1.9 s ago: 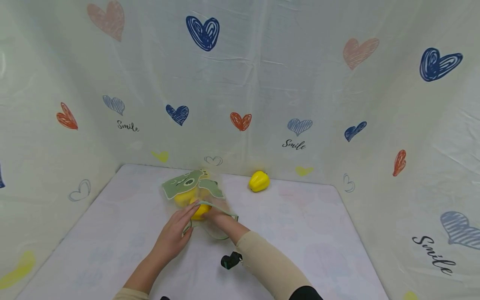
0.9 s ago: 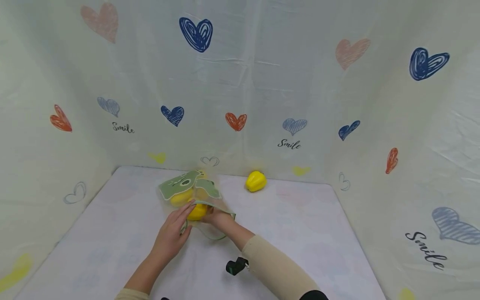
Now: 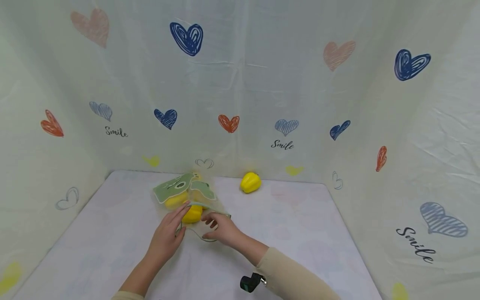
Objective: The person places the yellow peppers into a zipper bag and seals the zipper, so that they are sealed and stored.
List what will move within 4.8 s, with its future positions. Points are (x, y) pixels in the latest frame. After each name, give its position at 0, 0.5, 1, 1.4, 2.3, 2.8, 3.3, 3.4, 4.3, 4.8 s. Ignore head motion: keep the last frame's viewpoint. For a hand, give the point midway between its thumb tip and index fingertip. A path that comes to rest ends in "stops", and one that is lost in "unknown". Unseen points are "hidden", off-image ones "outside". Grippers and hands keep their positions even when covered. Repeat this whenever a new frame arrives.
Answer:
right hand: (199, 231) (208, 237) (223, 234) (233, 225) (243, 204) (248, 193) (251, 186) (252, 186) (247, 184) (247, 184)

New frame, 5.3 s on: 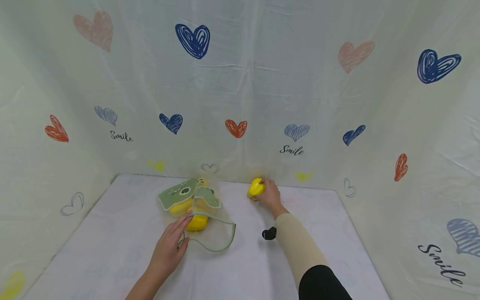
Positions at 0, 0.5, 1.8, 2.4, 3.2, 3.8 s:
yellow bell pepper: (257, 188) (255, 188) (250, 205) (250, 216) (246, 232) (238, 245)
right hand: (255, 191) (253, 192) (249, 210) (250, 221) (248, 237) (240, 247)

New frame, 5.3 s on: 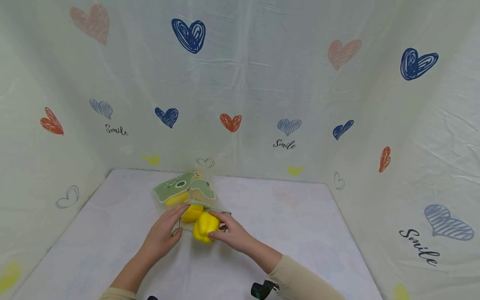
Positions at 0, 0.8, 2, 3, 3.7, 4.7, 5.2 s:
yellow bell pepper: (206, 227) (205, 223) (205, 218) (201, 213) stops
left hand: (181, 220) (182, 221) (187, 223) (187, 226) (185, 237) (174, 248) (172, 253)
right hand: (204, 225) (200, 221) (201, 217) (197, 212) (205, 222) (206, 246) (198, 239)

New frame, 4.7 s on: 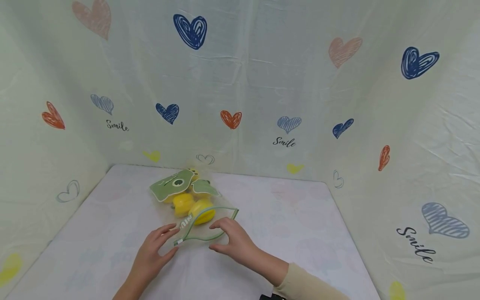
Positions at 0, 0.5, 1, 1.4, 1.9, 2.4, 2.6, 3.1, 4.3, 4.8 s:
right hand: (205, 240) (197, 234) (185, 233) (184, 240) (184, 244) (178, 245) (177, 246) (176, 245) (182, 242) (187, 242)

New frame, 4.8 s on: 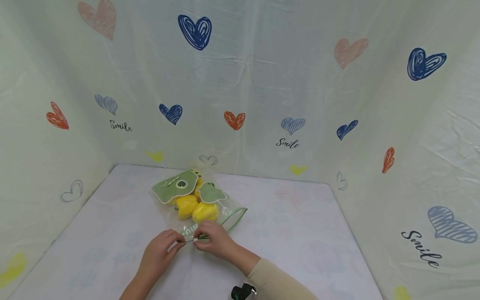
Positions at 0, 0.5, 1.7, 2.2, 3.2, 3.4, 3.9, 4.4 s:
right hand: (190, 243) (200, 239) (217, 232) (224, 228) (235, 220) (237, 219) (240, 217) unknown

